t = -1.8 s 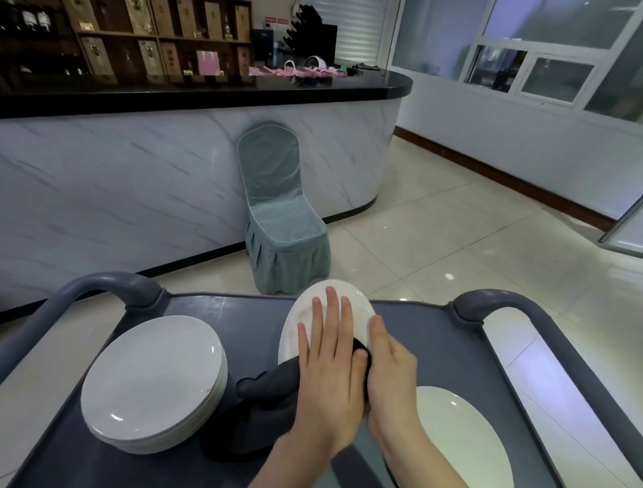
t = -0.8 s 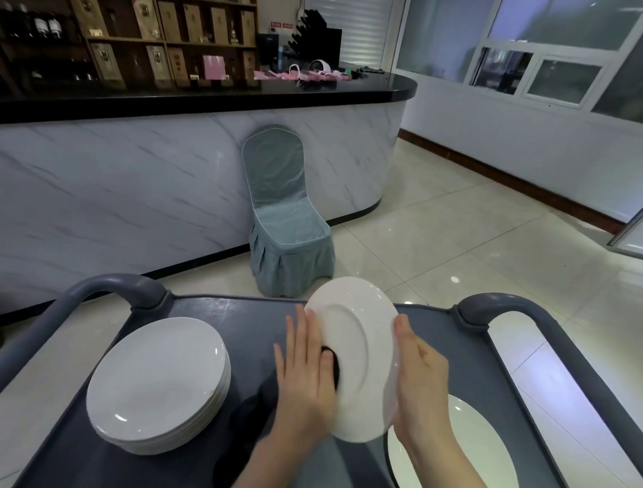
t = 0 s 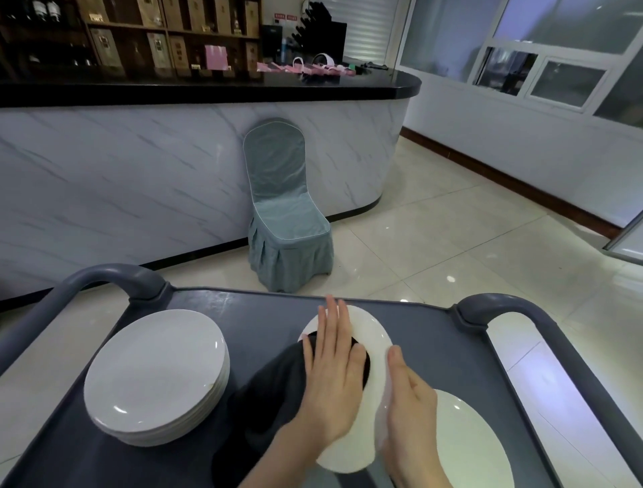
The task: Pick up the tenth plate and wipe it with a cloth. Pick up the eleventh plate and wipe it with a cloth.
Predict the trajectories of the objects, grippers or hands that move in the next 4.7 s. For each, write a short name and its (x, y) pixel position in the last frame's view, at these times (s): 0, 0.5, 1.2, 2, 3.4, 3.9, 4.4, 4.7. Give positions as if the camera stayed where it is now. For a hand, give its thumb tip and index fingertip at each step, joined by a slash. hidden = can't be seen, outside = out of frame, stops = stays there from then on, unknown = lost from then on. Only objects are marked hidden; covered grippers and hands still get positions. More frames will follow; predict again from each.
white round plate: (350, 388) (364, 361) (248, 360) (181, 378) (150, 366) stops
white round plate: (460, 448) (460, 448) (460, 448) (460, 448) (419, 463) (402, 449) (359, 437) (357, 443)
dark cloth: (271, 408) (294, 410) (275, 413) (275, 413) (275, 413) (275, 413) (275, 413) (273, 398)
left hand: (347, 343)/(337, 303) (299, 352)/(303, 344) (176, 354)/(174, 331) (91, 377)/(88, 360) (402, 449)/(395, 416) (378, 448)/(382, 410) (249, 462)/(231, 416) (258, 411)/(260, 412)
right hand: (388, 349)/(368, 378) (388, 327)/(400, 377) (286, 359)/(283, 346) (214, 364)/(210, 344) (488, 476)/(499, 448) (468, 447)/(469, 431) (405, 407)/(395, 406) (392, 404)/(382, 409)

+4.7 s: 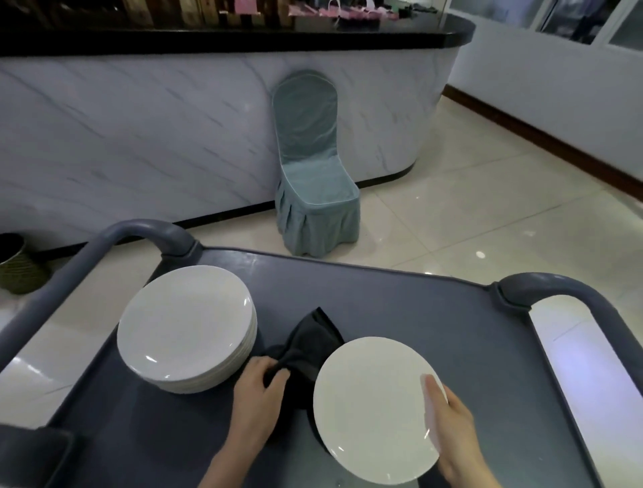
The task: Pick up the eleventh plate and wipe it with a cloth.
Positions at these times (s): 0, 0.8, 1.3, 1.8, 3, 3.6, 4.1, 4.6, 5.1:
white round plate: (379, 410) (393, 373) (389, 361) (373, 368) (364, 379) (370, 389) (387, 397) (384, 372) (374, 371)
dark cloth: (299, 362) (341, 377) (332, 389) (330, 365) (341, 367) (347, 375) (353, 387) (341, 388) (333, 382)
left hand: (285, 374)/(286, 375) (378, 420)/(396, 406) (361, 360)/(359, 318) (366, 339)/(359, 298) (395, 357)/(387, 307) (414, 384)/(411, 327) (390, 341)/(364, 335) (341, 326)/(336, 336) (330, 320)/(320, 341)
right hand: (422, 380)/(411, 383) (443, 350)/(423, 362) (464, 340)/(436, 368) (440, 338)/(418, 362) (435, 340)/(430, 379) (435, 341)/(404, 353) (410, 340)/(394, 342) (451, 336)/(434, 341) (437, 330)/(421, 341)

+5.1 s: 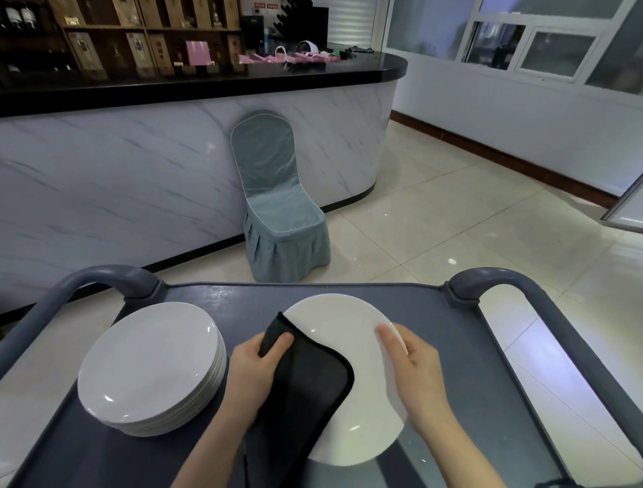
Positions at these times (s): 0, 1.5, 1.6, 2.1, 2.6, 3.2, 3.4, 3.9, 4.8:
white round plate: (341, 379) (340, 376) (334, 405) (340, 407) (331, 343) (340, 410) (337, 380) (327, 346) (327, 357)
dark cloth: (299, 394) (295, 384) (298, 389) (288, 402) (303, 377) (300, 398) (292, 398) (305, 388) (292, 386)
left hand: (288, 334)/(281, 356) (303, 325)/(293, 341) (326, 343)/(311, 349) (314, 352)/(293, 362) (277, 324)/(286, 336) (310, 348)/(300, 361) (288, 343)/(281, 362) (275, 338)/(285, 346) (276, 327)/(282, 343)
right hand: (380, 327)/(366, 338) (360, 315)/(379, 344) (334, 330)/(357, 355) (334, 335)/(360, 362) (384, 328)/(367, 344) (343, 332)/(350, 352) (371, 320)/(362, 334) (388, 322)/(374, 340) (372, 339)/(361, 357)

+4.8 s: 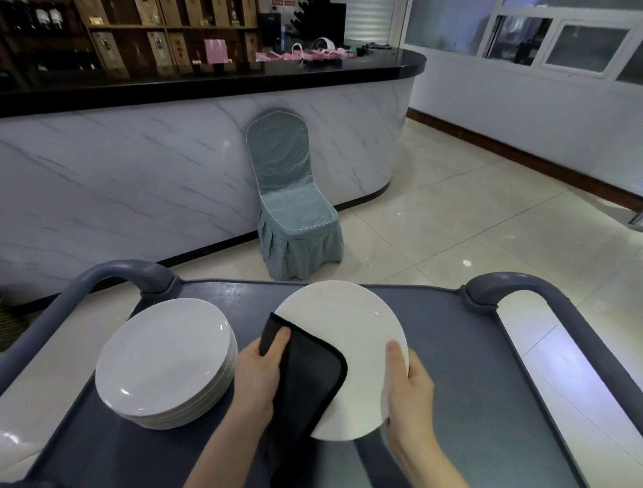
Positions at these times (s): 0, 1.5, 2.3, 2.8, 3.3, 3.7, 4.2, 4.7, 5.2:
white round plate: (339, 360) (325, 344) (333, 356) (336, 361) (337, 370) (344, 364) (357, 328) (355, 330) (354, 365)
dark cloth: (303, 387) (271, 377) (297, 356) (306, 371) (302, 357) (283, 360) (278, 379) (291, 377) (310, 373)
left hand: (288, 328)/(294, 343) (269, 314)/(274, 326) (342, 323)/(330, 278) (336, 322)/(338, 286) (341, 322)/(342, 286) (319, 329)/(329, 296) (343, 386)/(340, 336) (355, 390)/(373, 347) (343, 330)/(352, 300)
right hand: (385, 344)/(374, 362) (334, 376)/(322, 365) (363, 322)/(365, 359) (356, 323)/(352, 358) (361, 322)/(363, 358) (374, 326)/(356, 335) (400, 312)/(387, 315) (386, 322)/(368, 324) (364, 340)/(342, 339)

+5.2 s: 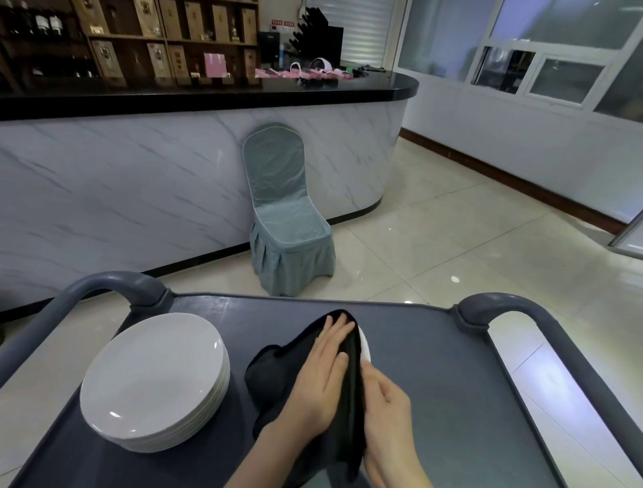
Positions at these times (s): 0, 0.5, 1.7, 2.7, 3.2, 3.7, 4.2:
white round plate: (352, 387) (351, 386) (360, 379) (239, 383) (156, 376) (153, 376) (151, 372)
dark cloth: (306, 394) (302, 404) (274, 398) (251, 377) stops
left hand: (341, 351)/(350, 320) (332, 339)/(335, 312) (324, 393)/(323, 354) (183, 397)/(180, 362) (93, 383)/(71, 354) (95, 385)/(84, 353) (103, 371)/(101, 342)
right hand: (362, 361)/(340, 360) (369, 360)/(350, 377) (403, 353)/(391, 376) (287, 360)/(295, 332) (212, 350)/(211, 330) (210, 356)/(212, 326) (190, 345)/(213, 325)

